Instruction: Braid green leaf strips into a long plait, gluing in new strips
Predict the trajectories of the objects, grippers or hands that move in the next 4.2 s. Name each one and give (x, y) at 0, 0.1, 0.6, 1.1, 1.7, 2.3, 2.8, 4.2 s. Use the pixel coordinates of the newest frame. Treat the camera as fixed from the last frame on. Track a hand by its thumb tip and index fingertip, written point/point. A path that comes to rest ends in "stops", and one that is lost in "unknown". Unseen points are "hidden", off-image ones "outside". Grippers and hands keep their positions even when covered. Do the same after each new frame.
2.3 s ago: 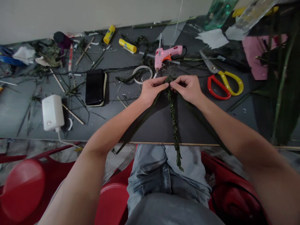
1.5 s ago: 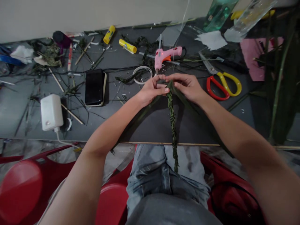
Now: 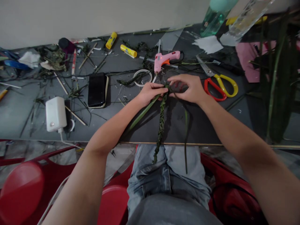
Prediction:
braided green leaf plait with loose strips and wire: (162, 114) (161, 114) (157, 115) (155, 115) (157, 114) (156, 114) (157, 114) (155, 110)
left hand: (169, 90)/(168, 92) (168, 91)/(168, 92) (166, 95)/(167, 96) (168, 93)/(169, 96) (164, 88)/(165, 90) (164, 88)/(165, 90) (167, 89)/(169, 90) (158, 81)/(165, 85)
right hand: (168, 96)/(168, 83) (167, 96)/(168, 90) (166, 93)/(167, 92) (166, 88)/(169, 89) (167, 84)/(168, 89) (165, 84)/(165, 86) (164, 84)/(166, 86) unknown

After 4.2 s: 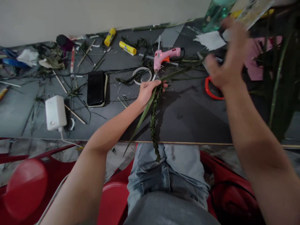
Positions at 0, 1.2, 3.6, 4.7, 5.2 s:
braided green leaf plait with loose strips and wire: (155, 109) (155, 108) (153, 117) stops
left hand: (158, 79)/(164, 83) (164, 83)/(164, 92) (169, 106)/(162, 110) (167, 99)/(161, 105) (168, 104)/(163, 105)

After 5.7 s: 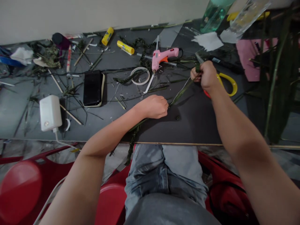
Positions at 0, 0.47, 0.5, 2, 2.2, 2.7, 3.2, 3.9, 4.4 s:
braided green leaf plait with loose strips and wire: (148, 118) (150, 122) (150, 122) (152, 111) (151, 109) (151, 109) (154, 113) (154, 114) (155, 118)
left hand: (167, 108)/(162, 108) (170, 113)/(164, 116) (170, 113)/(164, 116) (165, 84)/(163, 94) (162, 79)/(165, 89) (158, 74)/(165, 83) (168, 84)/(170, 92) (171, 87)/(171, 94) (175, 96)/(174, 103)

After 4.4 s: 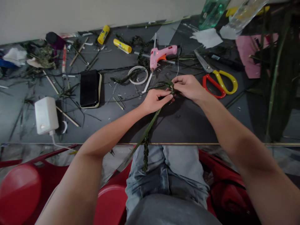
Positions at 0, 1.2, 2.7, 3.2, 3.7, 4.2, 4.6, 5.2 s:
braided green leaf plait with loose strips and wire: (154, 118) (152, 111) (153, 111) (154, 112) (153, 112) (154, 115) (152, 116) (150, 116)
left hand: (175, 96)/(173, 102) (160, 76)/(163, 85) (161, 79)/(161, 72) (164, 85)/(165, 76) (161, 82)/(163, 71) (170, 89)/(170, 80) (168, 90)/(168, 80) (167, 90)/(167, 84)
right hand: (170, 88)/(169, 88) (167, 81)/(168, 87) (166, 84)/(168, 83) (163, 86)/(169, 86) (165, 95)/(171, 92) (170, 79)/(169, 83) (167, 82)/(168, 85) (167, 81)/(170, 84)

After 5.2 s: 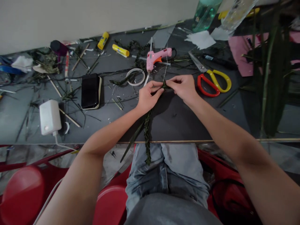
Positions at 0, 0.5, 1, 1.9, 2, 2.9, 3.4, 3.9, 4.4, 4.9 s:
braided green leaf plait with loose strips and wire: (148, 115) (149, 120) (149, 118) (150, 111) (150, 111) (151, 112) (150, 113) (148, 111) (151, 111) (156, 109)
left hand: (163, 89)/(163, 84) (164, 94)/(164, 88) (165, 93)/(166, 85) (161, 83)/(160, 76) (160, 83)/(159, 75) (163, 84)/(162, 79) (167, 86)/(167, 82) (161, 82)/(161, 79) (161, 82)/(160, 78) (162, 82)/(162, 79)
right hand: (163, 81)/(166, 84) (166, 86)/(165, 86) (161, 85)/(165, 85) (161, 83)/(165, 83) (160, 85)/(166, 86) (159, 83)/(162, 80) (161, 88)/(165, 88) (157, 88)/(162, 89) (156, 86)/(162, 89) (158, 85)/(163, 88)

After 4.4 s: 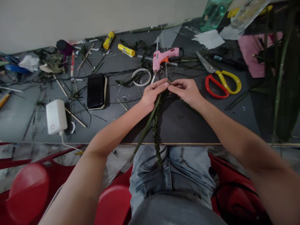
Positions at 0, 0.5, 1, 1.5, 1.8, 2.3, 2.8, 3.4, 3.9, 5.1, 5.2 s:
braided green leaf plait with loose strips and wire: (157, 112) (162, 111) (159, 114) (164, 113) (163, 111) (157, 110) (156, 112) (159, 113) (166, 108) (172, 97) (171, 98)
right hand: (163, 88)/(169, 90) (165, 86)/(170, 90) (164, 87)/(170, 92) (166, 89)/(171, 91) (162, 94)/(167, 94) (172, 81)/(171, 96) (172, 86)/(175, 97) (166, 98)/(167, 96) (177, 82)/(175, 83) unknown

